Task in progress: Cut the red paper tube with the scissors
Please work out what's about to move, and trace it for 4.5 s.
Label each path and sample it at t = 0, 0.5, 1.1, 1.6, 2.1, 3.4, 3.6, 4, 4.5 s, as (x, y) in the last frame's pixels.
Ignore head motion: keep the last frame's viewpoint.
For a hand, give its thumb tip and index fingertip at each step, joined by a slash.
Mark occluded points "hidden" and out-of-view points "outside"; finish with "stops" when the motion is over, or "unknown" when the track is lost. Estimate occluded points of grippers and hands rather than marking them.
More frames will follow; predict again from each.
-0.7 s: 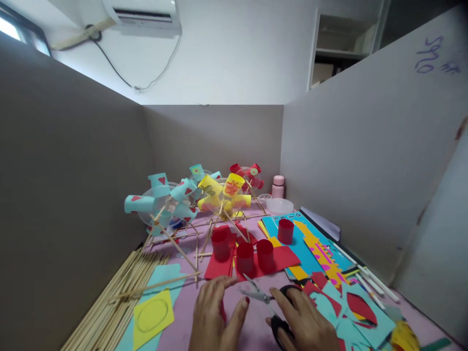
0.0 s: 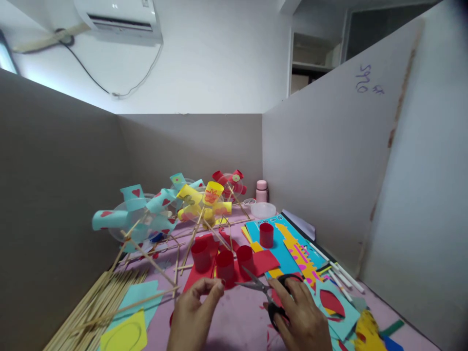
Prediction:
black-handled scissors: (265, 289) (269, 284) (271, 281) (274, 279) (266, 292) (267, 289) (269, 289) (273, 285) (268, 293)
left hand: (225, 282)/(223, 297) (254, 289)/(254, 284) (235, 268)/(234, 278) (251, 278)/(255, 270) (262, 267)/(262, 294) (266, 280)/(268, 283) (258, 277)/(260, 281) (249, 270)/(251, 263) (261, 268)/(261, 284)
right hand: (282, 303)/(270, 281) (282, 298)/(274, 276) (280, 297)/(275, 275) (289, 289)/(263, 297) (283, 303)/(253, 327) (278, 308)/(271, 283) (274, 303)/(271, 283) (278, 299)/(263, 299) (288, 301)/(263, 314)

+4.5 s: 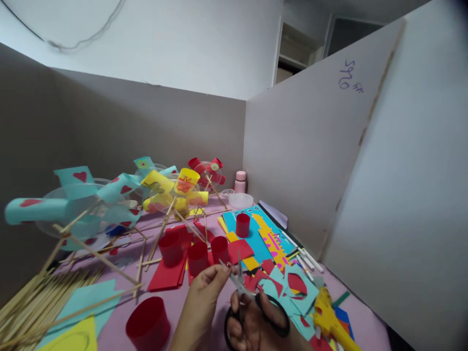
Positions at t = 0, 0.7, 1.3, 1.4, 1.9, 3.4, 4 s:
black-handled scissors: (242, 290) (242, 287) (244, 286) (247, 276) (245, 279) hidden (246, 281)
left hand: (236, 265)/(235, 280) (240, 270)/(236, 300) (210, 252)/(212, 258) (221, 260)/(221, 265) (242, 280)/(243, 282) (212, 257)/(215, 264) (241, 283)/(243, 286)
right hand: (262, 297)/(236, 312) (263, 295)/(235, 313) (260, 292)/(234, 305) (241, 296)/(237, 285) (249, 301)/(249, 275) unknown

